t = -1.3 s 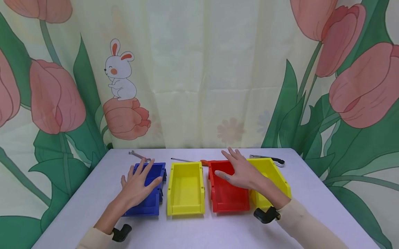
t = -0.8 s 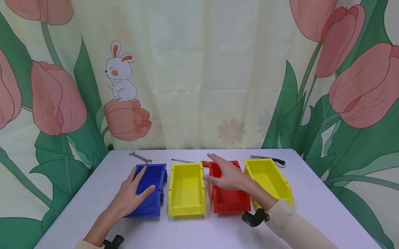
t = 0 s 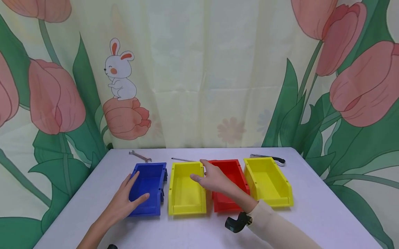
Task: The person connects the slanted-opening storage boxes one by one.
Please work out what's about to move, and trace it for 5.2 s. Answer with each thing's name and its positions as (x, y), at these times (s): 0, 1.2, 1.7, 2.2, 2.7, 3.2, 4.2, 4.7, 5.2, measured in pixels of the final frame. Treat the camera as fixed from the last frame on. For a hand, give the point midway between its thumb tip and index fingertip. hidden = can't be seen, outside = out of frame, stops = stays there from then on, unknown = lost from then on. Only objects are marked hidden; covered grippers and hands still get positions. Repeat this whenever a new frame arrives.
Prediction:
yellow storage box: (188, 188) (187, 188) (188, 187) (185, 181) (182, 178) (181, 175) (181, 179) stops
right hand: (198, 171) (199, 177) (200, 173) (194, 170) (192, 168) (190, 165) (190, 169) (192, 165) (174, 168)

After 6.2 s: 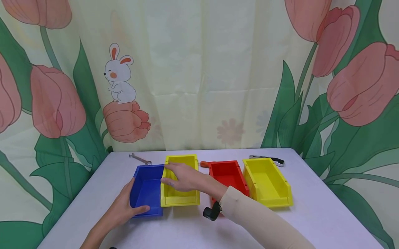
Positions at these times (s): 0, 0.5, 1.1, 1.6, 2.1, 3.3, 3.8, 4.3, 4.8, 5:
yellow storage box: (181, 181) (181, 181) (181, 182) (181, 183) (181, 184) hidden (181, 184) (181, 188) stops

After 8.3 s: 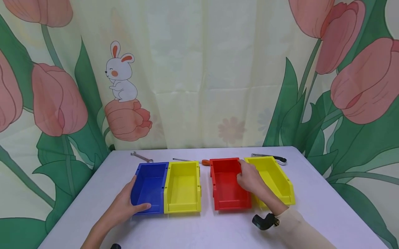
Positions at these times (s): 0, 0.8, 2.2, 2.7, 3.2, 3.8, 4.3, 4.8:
red storage box: (230, 184) (225, 177) (220, 173) stops
right hand: (240, 171) (235, 163) (230, 159) (230, 160) (229, 160) (228, 161) (214, 159) (206, 167)

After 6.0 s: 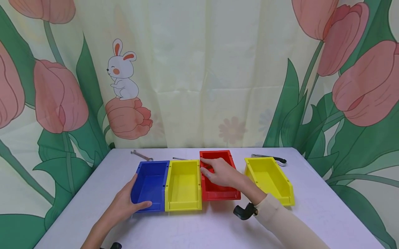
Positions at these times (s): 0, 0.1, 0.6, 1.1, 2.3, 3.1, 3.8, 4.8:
right hand: (202, 168) (202, 168) (202, 168) (202, 170) (202, 172) (202, 173) stops

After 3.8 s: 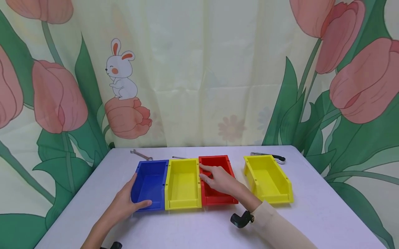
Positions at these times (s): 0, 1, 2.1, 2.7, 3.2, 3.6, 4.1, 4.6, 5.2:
right hand: (201, 173) (201, 175) (228, 172) (270, 164) (281, 169) (282, 172) (281, 172) (281, 171) (275, 168)

